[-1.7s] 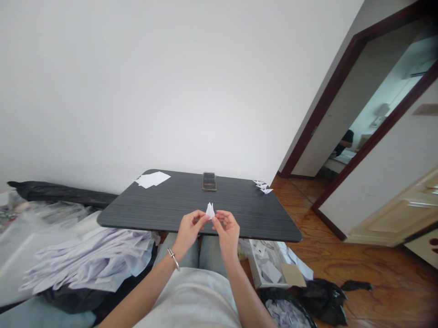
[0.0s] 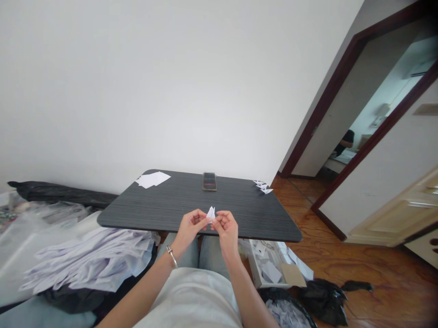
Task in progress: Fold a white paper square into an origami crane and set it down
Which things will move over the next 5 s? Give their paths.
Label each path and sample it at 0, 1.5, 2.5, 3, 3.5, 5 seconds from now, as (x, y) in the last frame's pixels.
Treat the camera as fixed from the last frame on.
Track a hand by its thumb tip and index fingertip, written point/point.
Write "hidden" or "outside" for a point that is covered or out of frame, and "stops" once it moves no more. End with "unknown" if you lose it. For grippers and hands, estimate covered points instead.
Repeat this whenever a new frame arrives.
right hand: (213, 219)/(218, 214) (211, 221)/(211, 221) (212, 223)/(212, 225) (211, 220)/(213, 218) (211, 221)/(213, 219) (216, 218)/(216, 215)

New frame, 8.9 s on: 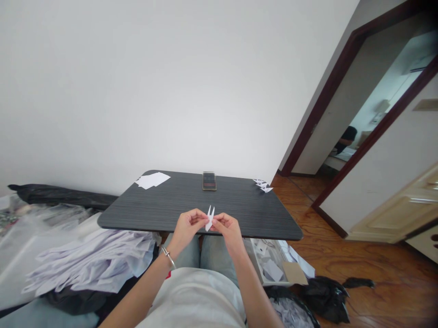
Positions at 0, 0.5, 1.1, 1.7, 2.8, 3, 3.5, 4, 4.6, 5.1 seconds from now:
right hand: (212, 220)/(213, 220) (211, 223)/(213, 222) (212, 220)/(213, 218) (211, 222)/(213, 222) (214, 220)/(213, 216) (215, 219)/(213, 216) (216, 217)/(212, 220) (213, 218)/(211, 222) (220, 213)/(213, 220) (221, 214)/(223, 222)

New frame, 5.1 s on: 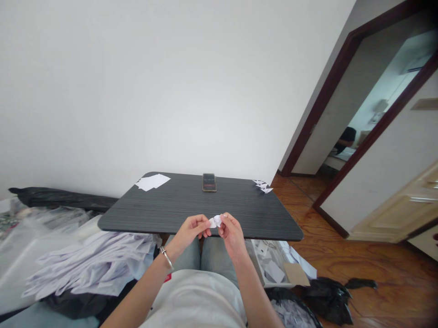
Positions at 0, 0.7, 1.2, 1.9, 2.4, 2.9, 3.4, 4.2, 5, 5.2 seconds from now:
left hand: (212, 222)/(210, 229) (209, 220)/(205, 227) (208, 219)/(204, 227) (208, 218)/(203, 227) (209, 219)/(204, 229) (204, 212)/(200, 222) (209, 222)/(210, 212) (211, 229)/(210, 220) stops

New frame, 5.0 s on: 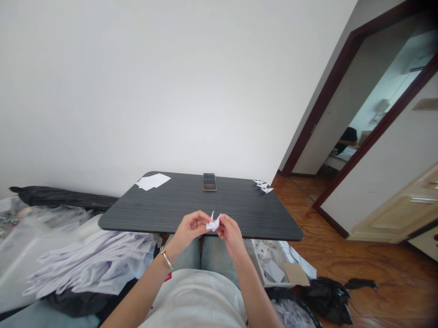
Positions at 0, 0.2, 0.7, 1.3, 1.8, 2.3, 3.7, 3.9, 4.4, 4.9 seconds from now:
left hand: (212, 229)/(210, 223) (211, 228)/(210, 223) (212, 230)/(212, 226) (215, 229)/(212, 223) (212, 225)/(215, 223) (211, 225)/(214, 225) (210, 225)/(215, 224) (209, 225)/(214, 224) (207, 218)/(214, 221) (208, 217)/(212, 213)
right hand: (220, 214)/(218, 223) (225, 215)/(222, 216) (219, 222)/(216, 222) (219, 221)/(217, 224) (218, 221)/(216, 223) (217, 222)/(216, 221) (217, 222)/(215, 221) (216, 223)/(216, 223) (220, 224)/(215, 225) (222, 225)/(215, 225)

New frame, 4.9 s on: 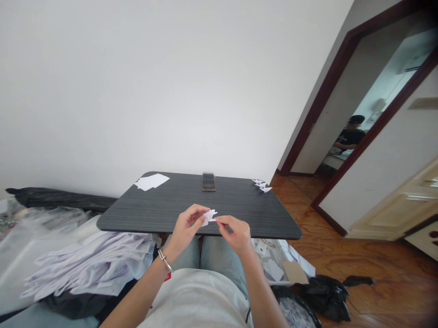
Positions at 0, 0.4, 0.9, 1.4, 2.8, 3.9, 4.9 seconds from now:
left hand: (207, 216)/(211, 212) (210, 221)/(214, 214) (213, 226)/(214, 224) (209, 222)/(213, 221) stops

